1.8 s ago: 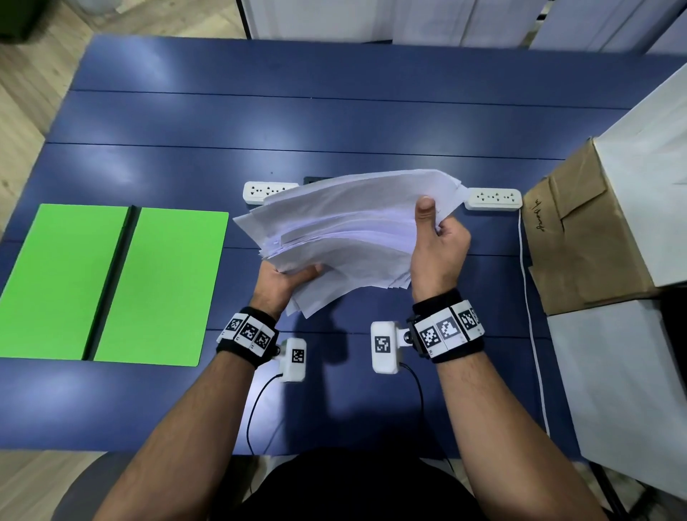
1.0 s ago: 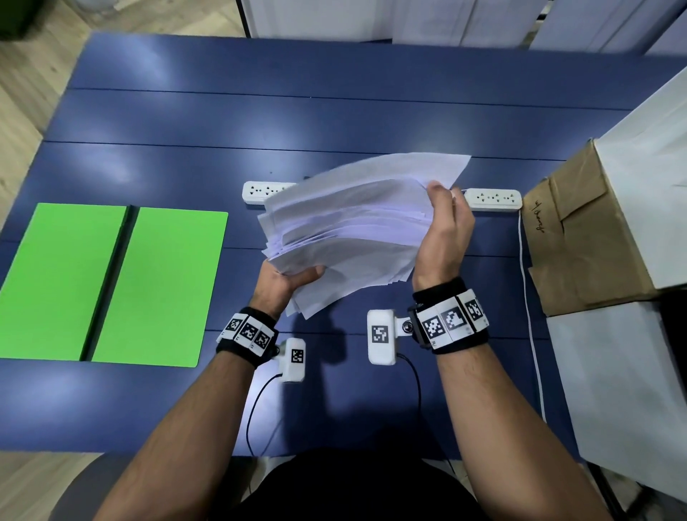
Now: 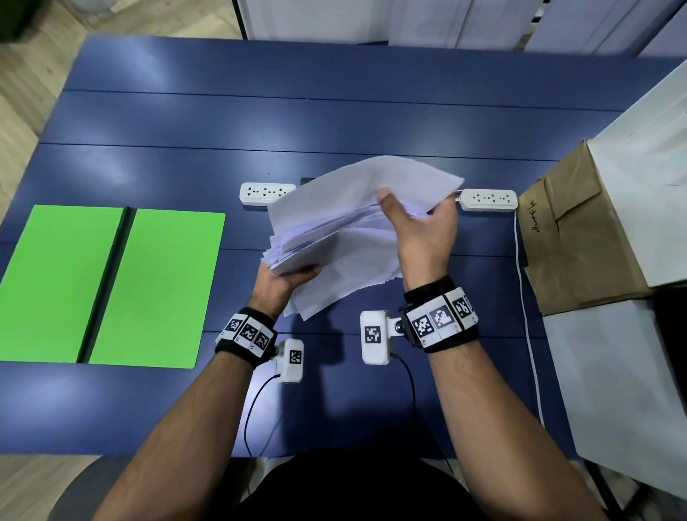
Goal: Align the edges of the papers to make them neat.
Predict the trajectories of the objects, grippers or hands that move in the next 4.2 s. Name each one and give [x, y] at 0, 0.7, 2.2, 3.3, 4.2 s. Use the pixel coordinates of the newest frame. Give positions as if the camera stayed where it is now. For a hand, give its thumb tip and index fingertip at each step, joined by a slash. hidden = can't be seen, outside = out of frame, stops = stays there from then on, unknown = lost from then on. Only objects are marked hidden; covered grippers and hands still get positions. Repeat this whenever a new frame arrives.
stack of white papers: [349, 231] [346, 208] [354, 232] [348, 229] [340, 232]
left hand: [321, 272]/[311, 248] [311, 257]/[306, 236] [314, 263]/[308, 243] stops
right hand: [384, 190]/[412, 179] [384, 253]/[395, 237] [419, 189]/[407, 203] [405, 197]/[399, 192] [399, 185]/[404, 189]

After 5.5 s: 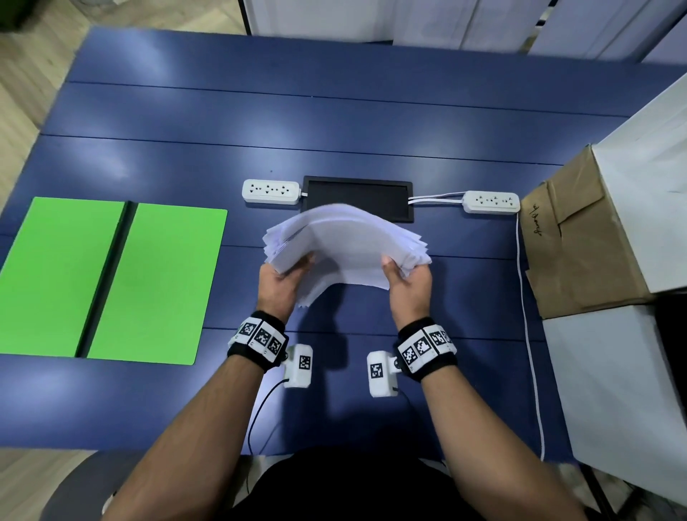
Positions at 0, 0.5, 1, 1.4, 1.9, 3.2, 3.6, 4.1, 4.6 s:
stack of white papers: [346, 247] [350, 239] [349, 243] [347, 242] [349, 244] [355, 242] [353, 240] [361, 239] [359, 267]
left hand: [312, 258]/[314, 249] [300, 212]/[303, 211] [291, 197]/[294, 221] [287, 202]/[287, 229] [289, 212]/[294, 238] [334, 219]/[330, 186] [336, 212]/[342, 219] [286, 256]/[288, 246] [304, 297]/[301, 282]
right hand: [385, 258]/[387, 253] [387, 250]/[393, 233] [384, 241]/[386, 232] [395, 221]/[396, 217] [410, 198]/[410, 212] [390, 228]/[398, 222] [397, 239]/[427, 222] [432, 259]/[440, 247] [404, 300]/[413, 283]

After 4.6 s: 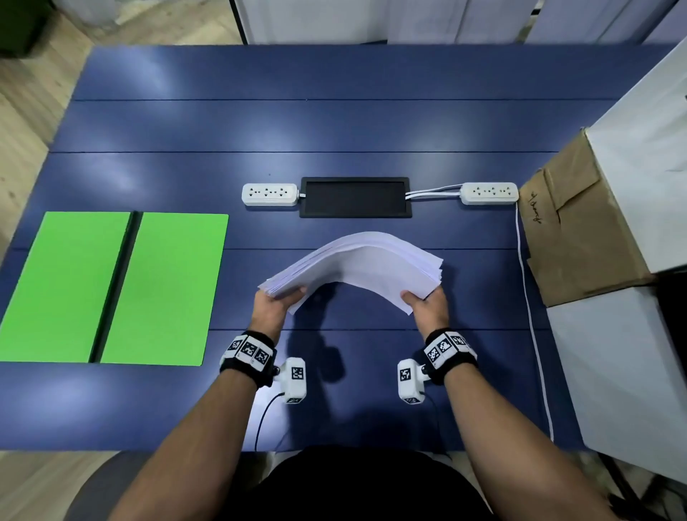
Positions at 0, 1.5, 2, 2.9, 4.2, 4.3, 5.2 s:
stack of white papers: [356, 263] [363, 272] [369, 261] [358, 273] [357, 273] [357, 273] [359, 279]
left hand: [304, 294]/[300, 280] [300, 293]/[297, 281] [304, 287]/[297, 266] [300, 290]/[296, 280] [294, 274]/[284, 270] [305, 294]/[285, 269] [309, 303]/[301, 290]
right hand: [403, 294]/[412, 276] [412, 297]/[413, 281] [416, 286]/[417, 264] [422, 260]/[427, 254] [415, 261]/[428, 257] [405, 276]/[425, 260] [404, 302]/[408, 286]

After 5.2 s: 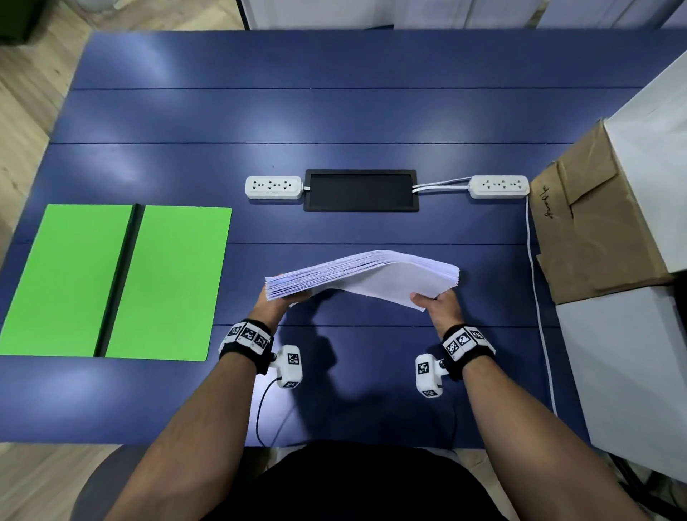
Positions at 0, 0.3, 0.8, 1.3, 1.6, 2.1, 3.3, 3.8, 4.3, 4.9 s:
stack of white papers: [365, 275] [365, 275] [372, 272] [367, 257] [370, 235] [361, 262] [364, 257] stops
left hand: [314, 300]/[306, 286] [304, 294]/[292, 275] [321, 269]/[313, 214] [361, 243]/[365, 243] [326, 247]/[323, 233] [325, 265]/[319, 244] [305, 221]/[311, 241] [341, 262]/[331, 246] [329, 278]/[324, 261] [332, 267]/[329, 258]
right hand: [411, 298]/[414, 282] [416, 294]/[417, 276] [415, 283]/[424, 266] [424, 280]/[446, 262] [405, 245]/[415, 229] [396, 267]/[411, 247] [428, 224]/[419, 234] [397, 246]/[415, 228] [394, 268]/[401, 253] [390, 269]/[399, 256]

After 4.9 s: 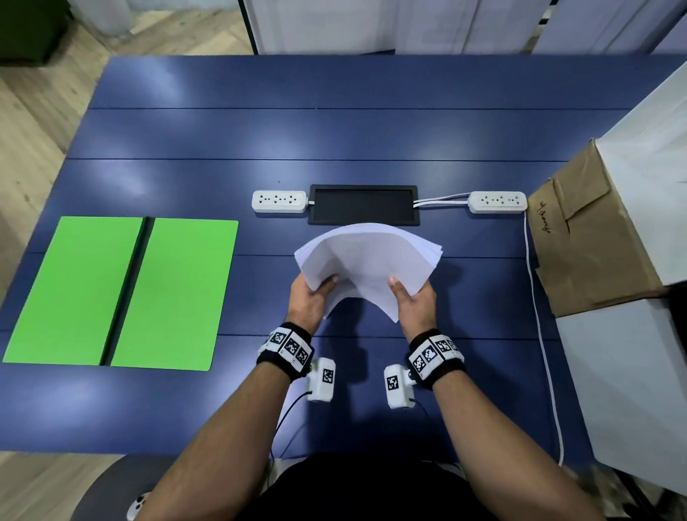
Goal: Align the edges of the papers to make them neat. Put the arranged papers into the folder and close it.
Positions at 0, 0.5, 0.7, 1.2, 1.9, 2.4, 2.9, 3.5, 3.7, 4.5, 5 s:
stack of white papers: [367, 263] [348, 302] [342, 318] [365, 317] [389, 326] [366, 329] [362, 320] [362, 325] [362, 325] hidden hidden
green folder with black spine: [128, 291] [128, 291] [128, 291] [124, 292] [272, 322] [307, 328] [312, 328] [312, 328] [312, 328] [367, 326] [373, 325]
left hand: [335, 278]/[333, 268] [319, 305]/[320, 296] [313, 318]/[314, 314] [197, 345]/[197, 315] [306, 364]/[323, 333] [282, 371]/[290, 330] [284, 372]/[297, 330] [232, 372]/[198, 365] [233, 372]/[209, 375] [358, 354]/[362, 343] [342, 358]/[313, 351]
right hand: [392, 280]/[400, 268] [376, 314]/[378, 298] [367, 328]/[367, 311] [391, 329]/[392, 311] [413, 337]/[415, 321] [390, 336]/[391, 322] [386, 331]/[387, 318] [410, 333]/[413, 332] [414, 341]/[411, 339] [440, 333]/[429, 348] [428, 347]/[423, 346]

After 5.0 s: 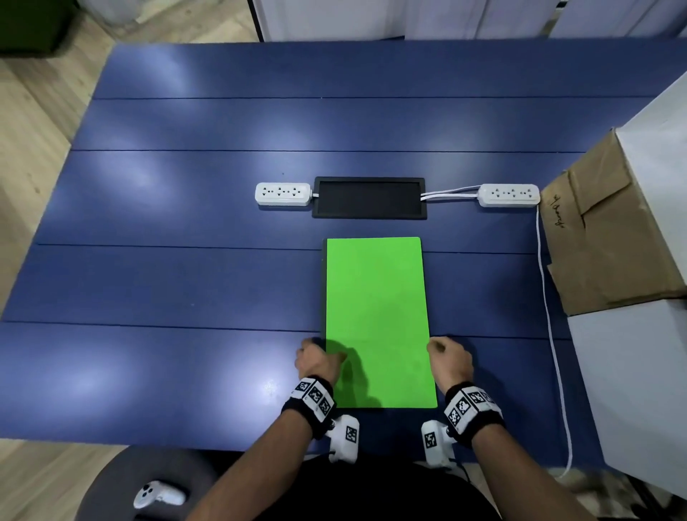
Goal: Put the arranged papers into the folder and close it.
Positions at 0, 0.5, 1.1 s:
green folder with black spine: [378, 320] [342, 317] [184, 293]
left hand: [345, 355]/[316, 347] [298, 345]/[280, 335] [199, 308]/[172, 286]
right hand: [433, 345]/[428, 343] [416, 339]/[416, 332] [400, 333]/[402, 321]

